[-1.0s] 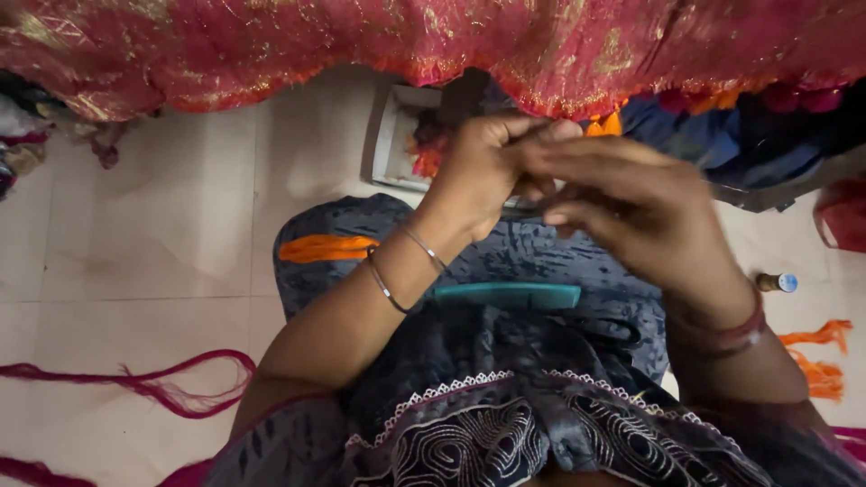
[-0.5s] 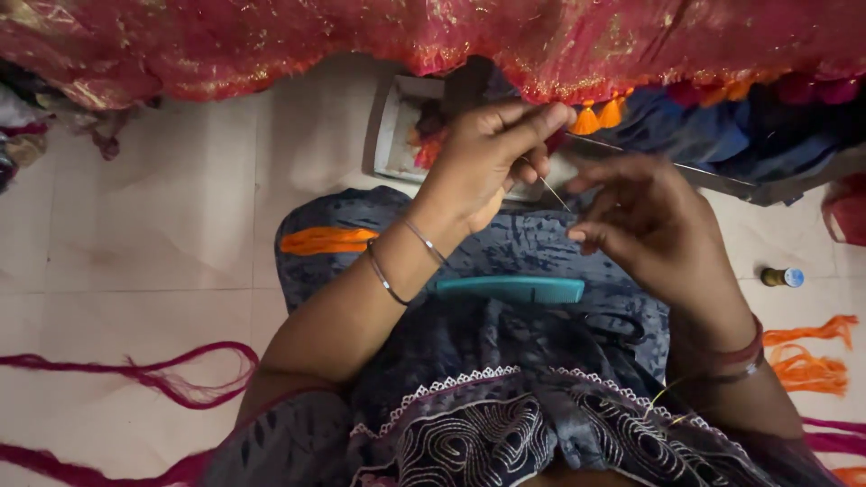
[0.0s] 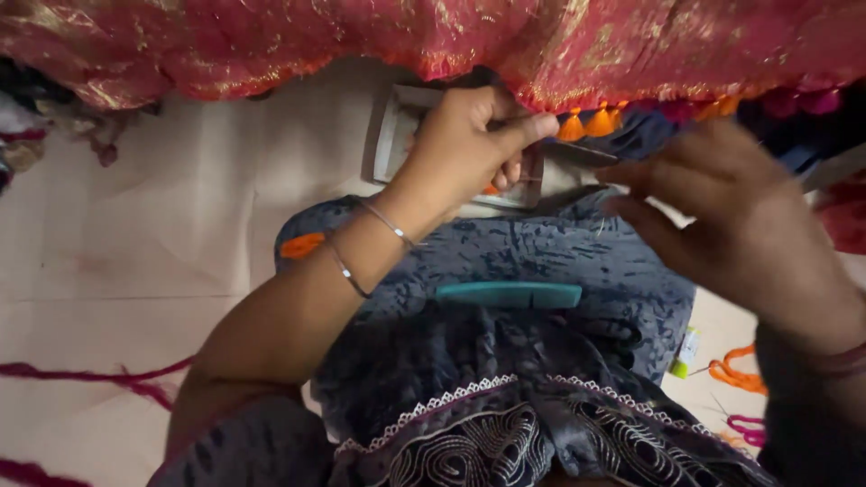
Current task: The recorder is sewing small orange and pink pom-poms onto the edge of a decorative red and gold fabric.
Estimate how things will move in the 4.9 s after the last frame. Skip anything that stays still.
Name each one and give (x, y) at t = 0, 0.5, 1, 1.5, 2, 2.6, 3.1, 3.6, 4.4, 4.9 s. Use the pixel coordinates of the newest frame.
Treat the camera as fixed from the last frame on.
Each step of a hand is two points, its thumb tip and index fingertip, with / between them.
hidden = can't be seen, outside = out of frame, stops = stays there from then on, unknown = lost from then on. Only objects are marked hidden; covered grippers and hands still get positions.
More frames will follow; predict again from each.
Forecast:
red and gold fabric: (467, 34) (468, 24) (449, 27) (460, 29) (477, 25) (478, 29) (472, 31) (468, 29) (471, 34) (478, 30)
needle with gold thread: (590, 152) hidden hidden hidden hidden hidden hidden (545, 120) (538, 125) hidden
left hand: (548, 120)/(537, 135) (546, 142)/(539, 144) (526, 134)/(525, 120) (524, 133)/(527, 128) (533, 143)/(531, 132) (528, 133)/(529, 126) (541, 133)/(533, 126) (535, 141)/(512, 135) (544, 146)/(537, 142) (543, 147)/(544, 142)
right hand: (616, 211)/(608, 177) (567, 119)/(526, 95) (527, 97)/(532, 80) (589, 146)/(578, 126) (546, 98)/(536, 76) (584, 155)/(554, 132) (579, 101)/(586, 90) (556, 120)/(553, 124) (555, 123)/(570, 112) (574, 138)/(576, 111)

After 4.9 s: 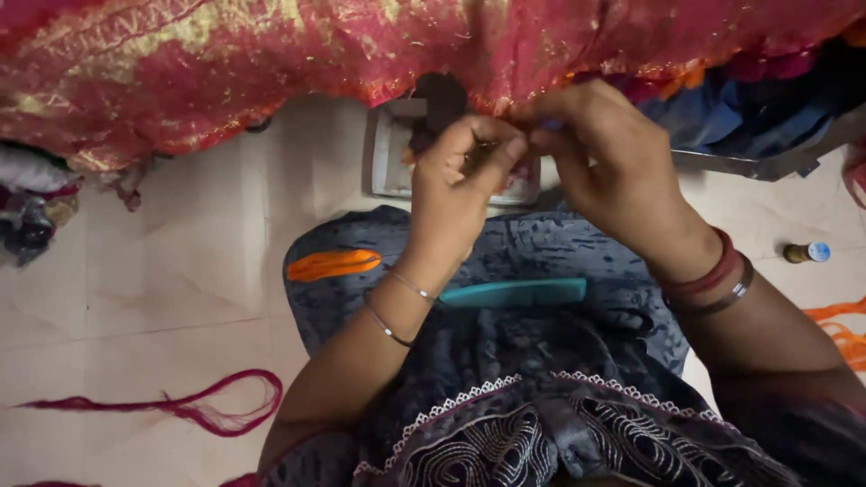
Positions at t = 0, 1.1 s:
left hand: (518, 146)/(518, 141) (533, 172)/(523, 161)
right hand: (539, 136)/(532, 111) (534, 146)/(537, 143)

